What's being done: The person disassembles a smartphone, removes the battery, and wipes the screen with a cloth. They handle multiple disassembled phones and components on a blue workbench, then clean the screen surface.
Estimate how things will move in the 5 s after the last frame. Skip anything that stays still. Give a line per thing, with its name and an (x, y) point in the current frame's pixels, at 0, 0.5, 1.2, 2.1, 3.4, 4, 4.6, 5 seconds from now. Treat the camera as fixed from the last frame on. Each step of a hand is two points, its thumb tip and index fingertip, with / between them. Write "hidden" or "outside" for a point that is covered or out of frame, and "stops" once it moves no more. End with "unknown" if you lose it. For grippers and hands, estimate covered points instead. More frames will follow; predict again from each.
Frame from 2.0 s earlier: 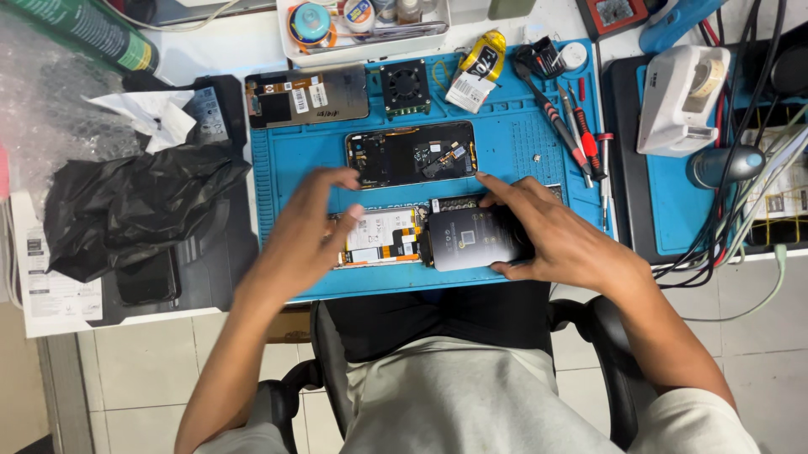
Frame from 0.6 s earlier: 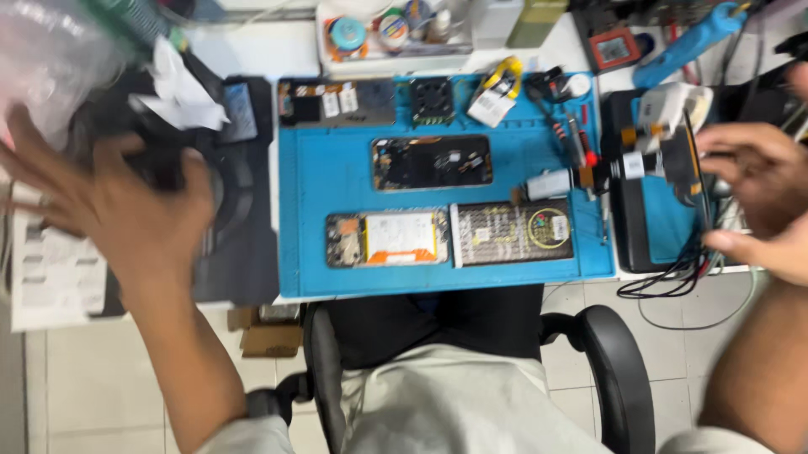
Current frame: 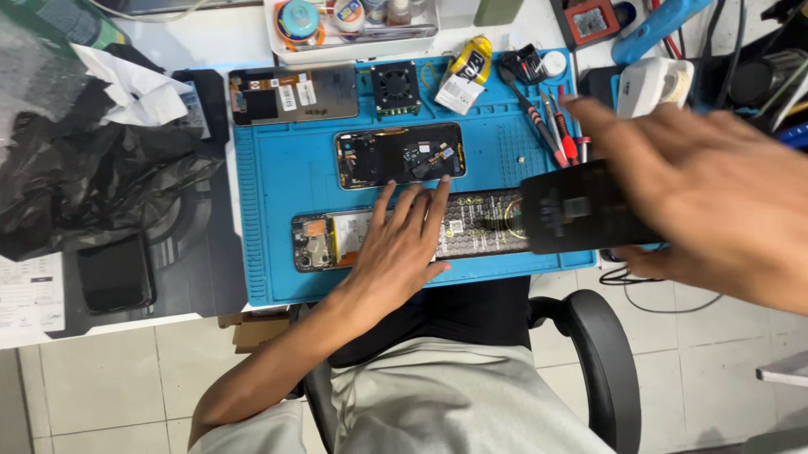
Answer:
black replacement screen with printed film: (596, 206) (476, 205) (214, 214) (210, 225) (226, 202) stops
bubble-wrap screen sleeve with printed card: (482, 224) (410, 224) (177, 264) (198, 273) (231, 266) stops
opened smartphone body with screen: (351, 240) (351, 240) (351, 240) (351, 240) (428, 219) (438, 207) (436, 204) (435, 198)
silver phone battery with yellow edges and orange tab: (353, 237) (353, 237) (353, 237) (353, 237) (445, 216) (459, 197) (457, 193) (456, 186)
left hand: (448, 269)/(442, 179) (436, 258)/(415, 164) (247, 243)/(169, 208) (261, 249)/(181, 243) (399, 268)/(351, 163) (455, 240)/(425, 167) (458, 232)/(426, 162) (457, 226)/(424, 154)
right hand: (655, 250)/(610, 109) (515, 244)/(449, 94) (277, 217)/(132, 155) (280, 196)/(176, 178) (470, 244)/(491, 175) (469, 233)/(482, 207) (483, 221)/(491, 197) (479, 211)/(492, 186)

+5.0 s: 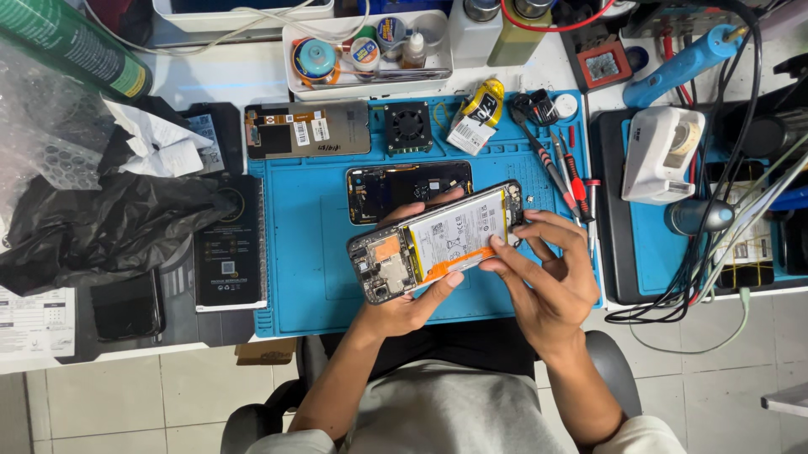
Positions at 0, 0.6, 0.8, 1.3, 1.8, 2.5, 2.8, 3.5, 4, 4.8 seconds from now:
silver phone battery with yellow edges and orange tab: (458, 235) (453, 228) (453, 232) (459, 240) (456, 239) (454, 238) (450, 230) (456, 240) (456, 233) (443, 229)
left hand: (458, 276)/(427, 206) (454, 268)/(426, 197) (452, 268)/(428, 199) (455, 275)/(441, 208) (450, 274)/(440, 208) (450, 271)/(437, 206) (452, 267)/(425, 197) (454, 290)/(430, 203) (465, 283)/(429, 199) (434, 272)/(406, 191)
right hand: (480, 260)/(494, 239) (496, 249)/(496, 247) (492, 258)/(486, 244) (482, 280)/(482, 268) (486, 280)/(472, 262) (482, 274)/(479, 262) (494, 261)/(486, 253) (457, 276)/(466, 249) (456, 272)/(457, 264) (477, 269)/(491, 255)

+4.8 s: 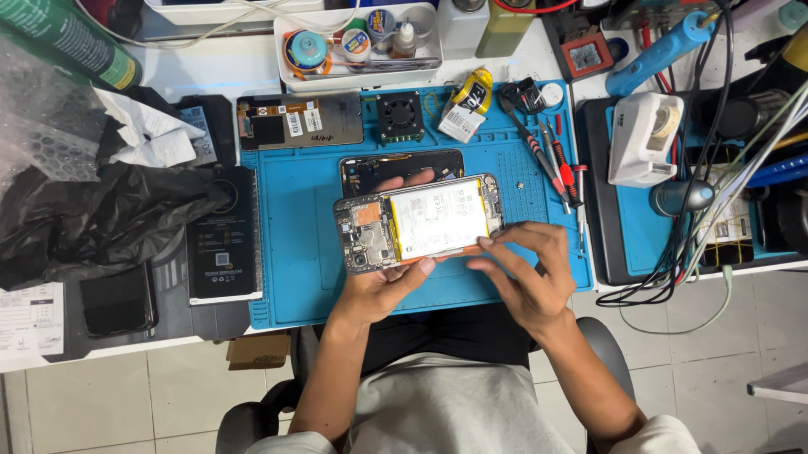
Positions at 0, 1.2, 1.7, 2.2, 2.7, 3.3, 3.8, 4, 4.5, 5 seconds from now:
opened smartphone body with screen: (419, 223) (334, 237) (345, 249) (378, 249) (393, 253) (402, 240) (416, 239) stops
silver phone battery with yellow edges and orange tab: (438, 218) (355, 228) (365, 241) (400, 243) (417, 245) (425, 233) (437, 230) stops
small grey plastic pry pick: hidden hidden hidden hidden (472, 256) (478, 256) (488, 258) (490, 259) (457, 248) (441, 271)
left hand: (431, 258)/(402, 180) (359, 266)/(311, 198) (365, 279)/(316, 209) (399, 285)/(352, 203) (418, 293)/(368, 209) (423, 277)/(382, 202) (436, 276)/(396, 199) (439, 273)/(402, 194) (444, 271)/(401, 203) (447, 280)/(404, 207)
right hand: (472, 257)/(486, 241) (766, 23)/(777, 20) unknown

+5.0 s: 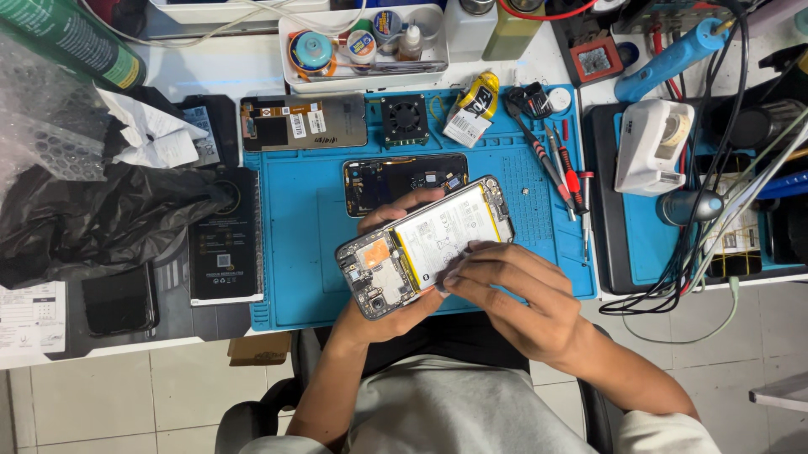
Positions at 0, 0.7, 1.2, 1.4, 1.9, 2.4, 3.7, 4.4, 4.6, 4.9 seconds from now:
small grey plastic pry pick: (444, 279) (445, 281) (444, 278) (443, 273) (494, 247) (497, 251) hidden hidden hidden hidden
right hand: (464, 297)/(455, 273) (458, 305)/(451, 279) (455, 294)/(450, 282) (457, 291)/(450, 280) (524, 251)/(510, 243) (527, 266)/(513, 247) (478, 289)/(480, 263) (467, 255)/(483, 252) stops

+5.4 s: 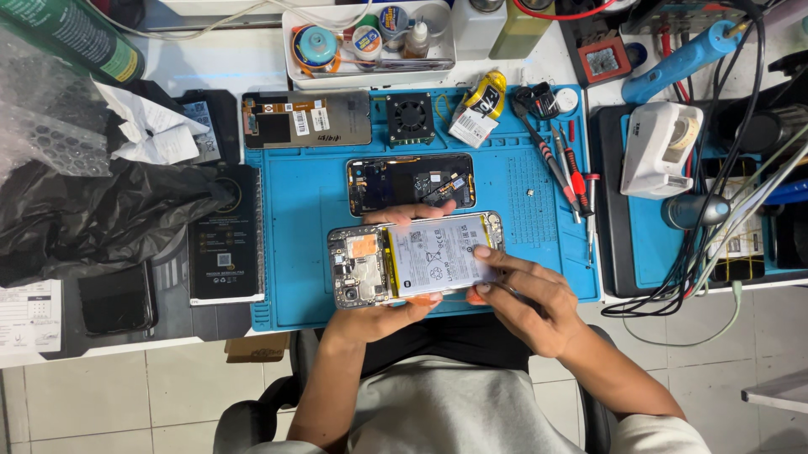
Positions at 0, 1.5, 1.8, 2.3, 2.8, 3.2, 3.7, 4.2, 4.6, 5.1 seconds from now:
silver phone battery with yellow edges and orange tab: (441, 253) (452, 219) (461, 207) (530, 123) (411, 184) (410, 188) (413, 186) (422, 187) stops
small grey plastic pry pick: hidden hidden hidden hidden hidden hidden hidden (464, 177) (490, 183) (520, 190)
left hand: (439, 296)/(411, 225) (422, 306)/(421, 260) (419, 301)/(408, 234) (434, 310)/(424, 238) (417, 308)/(387, 241) (399, 301)/(372, 235) (402, 305)/(384, 235) (430, 306)/(427, 251) (426, 300)/(423, 253) (379, 289)/(400, 277)
right hand: (471, 284)/(487, 282) (513, 193)/(513, 195) (524, 190)/(525, 188) (592, 138)/(589, 138) (453, 143)/(455, 141) (439, 149)/(442, 145) (440, 153)/(439, 142) (474, 179)/(470, 170) (508, 231)/(508, 219) (521, 238)/(529, 215)

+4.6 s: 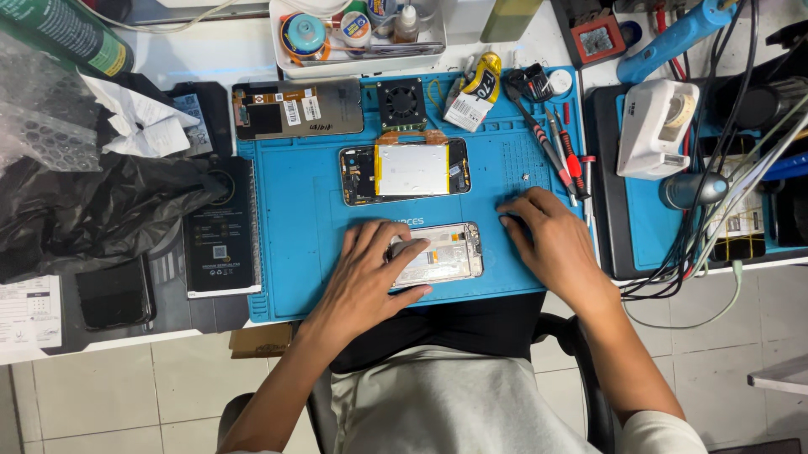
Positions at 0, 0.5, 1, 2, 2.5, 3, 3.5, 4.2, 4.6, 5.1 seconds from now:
opened smartphone body with screen: (422, 256) (424, 256) (423, 255) (419, 255) (417, 261) (429, 239) (473, 224) (447, 228) (441, 227) (410, 236)
small grey plastic pry pick: (484, 171) (514, 178) (546, 185) stops
left hand: (425, 292)/(421, 245) (377, 282)/(398, 269) (391, 271)/(399, 265) (392, 298)/(395, 228) (389, 300)/(376, 206) (429, 238)/(383, 163) (440, 207)/(412, 132) (415, 249)/(405, 125) (419, 262)/(388, 132) (406, 257)/(313, 196)
right hand: (506, 220)/(505, 208) (519, 227)/(526, 204) (478, 241)/(463, 232) (467, 262)/(463, 235) (462, 296)/(458, 243) (478, 306)/(460, 264) (544, 267)/(460, 251) (538, 247)/(447, 248) (528, 309)/(502, 224) (473, 280)/(501, 254)

